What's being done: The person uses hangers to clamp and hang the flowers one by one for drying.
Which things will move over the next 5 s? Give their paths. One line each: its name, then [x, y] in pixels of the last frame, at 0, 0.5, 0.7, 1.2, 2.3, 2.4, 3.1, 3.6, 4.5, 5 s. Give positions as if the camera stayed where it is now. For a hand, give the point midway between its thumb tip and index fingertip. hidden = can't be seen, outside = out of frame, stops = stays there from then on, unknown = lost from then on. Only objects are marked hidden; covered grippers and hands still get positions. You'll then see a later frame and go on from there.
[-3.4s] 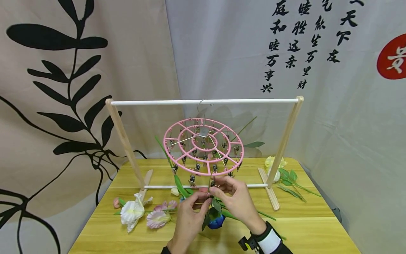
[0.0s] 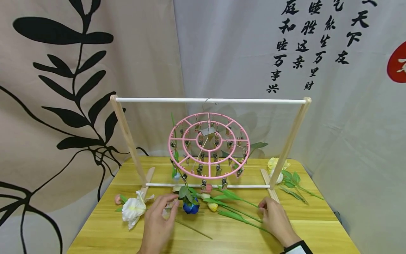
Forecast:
pink tulip: [231, 195] [231, 198] [232, 204] [231, 212] [226, 214] [225, 214] [217, 207] [214, 206] [210, 206] [208, 206]
left hand: [177, 200] [195, 208] [204, 210] [221, 217] [217, 218] [216, 217] [209, 213] [209, 211] [207, 210] [206, 207]
right hand: [257, 208] [262, 208] [264, 209] [262, 209] [242, 208] [242, 207] [246, 187] [230, 187] [216, 186] [211, 188]

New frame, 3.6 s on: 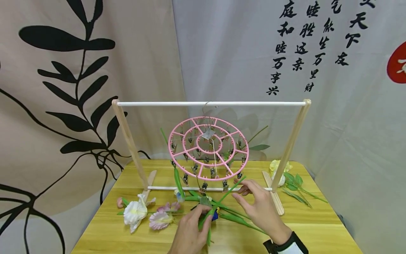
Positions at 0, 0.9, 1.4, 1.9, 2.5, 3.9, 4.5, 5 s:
pink tulip: [214, 208] [211, 209] [208, 208] [207, 207] [207, 207] [211, 208] [209, 208] [207, 205]
left hand: [210, 213] [208, 212] [207, 210] [205, 207] [206, 207] [211, 206] [208, 205] [205, 204]
right hand: [231, 189] [216, 188] [212, 191] [211, 191] [215, 191] [210, 191] [207, 189] [204, 190]

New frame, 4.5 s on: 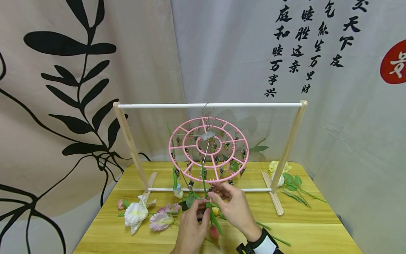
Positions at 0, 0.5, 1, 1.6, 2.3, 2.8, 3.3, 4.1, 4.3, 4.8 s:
pink tulip: [209, 207] [207, 205] [208, 205] [209, 206] [208, 205] [203, 205] [194, 202] [181, 197] [179, 195] [183, 194]
left hand: [208, 205] [205, 204] [207, 204] [207, 203] [206, 201] [201, 199] [191, 196] [177, 188] [175, 187] [174, 187]
right hand: [206, 189] [204, 190] [206, 191] [210, 190] [205, 188] [203, 191] [213, 202] [233, 214] [238, 215] [241, 223]

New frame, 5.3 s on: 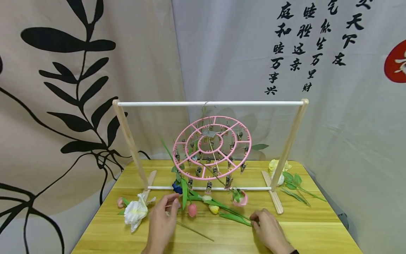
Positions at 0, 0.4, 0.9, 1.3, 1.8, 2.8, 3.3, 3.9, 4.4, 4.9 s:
white tulip: [216, 204] [216, 204] [215, 204] [216, 205] [217, 205] [203, 203] [200, 205] [201, 203] [203, 203] [206, 203]
left hand: [176, 197] [185, 205] [199, 208] [212, 207] [216, 207] [201, 202] [198, 201] [199, 200] [202, 202] [206, 202]
right hand: [248, 222] [250, 222] [247, 217] [243, 216] [242, 212] [219, 198] [200, 189] [199, 189] [203, 190] [203, 190]

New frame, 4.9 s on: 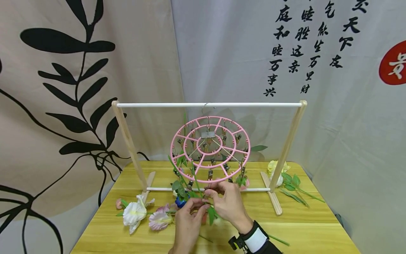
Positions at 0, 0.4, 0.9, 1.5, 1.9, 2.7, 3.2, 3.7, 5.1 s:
white tulip: [206, 204] [209, 205] [210, 204] [201, 200] [195, 195] [192, 192] [193, 194] [210, 204] [210, 204]
yellow tulip: [233, 215] [233, 215] [233, 215] [233, 215] [233, 215] [233, 215] [242, 217] [245, 220] [255, 248]
left hand: [206, 202] [207, 202] [204, 200] [191, 193] [184, 188] [180, 185] [180, 188] [183, 198] [220, 233]
right hand: [202, 190] [203, 190] [200, 189] [206, 196] [215, 207] [250, 227] [251, 229] [254, 225] [248, 234]

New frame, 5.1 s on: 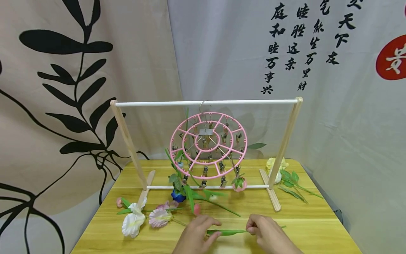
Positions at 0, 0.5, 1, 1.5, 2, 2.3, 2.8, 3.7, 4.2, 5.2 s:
yellow tulip: [228, 232] [227, 228] [223, 227] [211, 223] [208, 213] [205, 212] [208, 214] [208, 214] [209, 213] [211, 208]
left hand: [219, 229] [224, 230] [220, 230] [212, 223] [209, 214] [208, 209] [210, 205] [209, 202] stops
right hand: [246, 230] [233, 225] [234, 220] [243, 205] [249, 189] [230, 186] [220, 181] [217, 187] [214, 187] [211, 186]

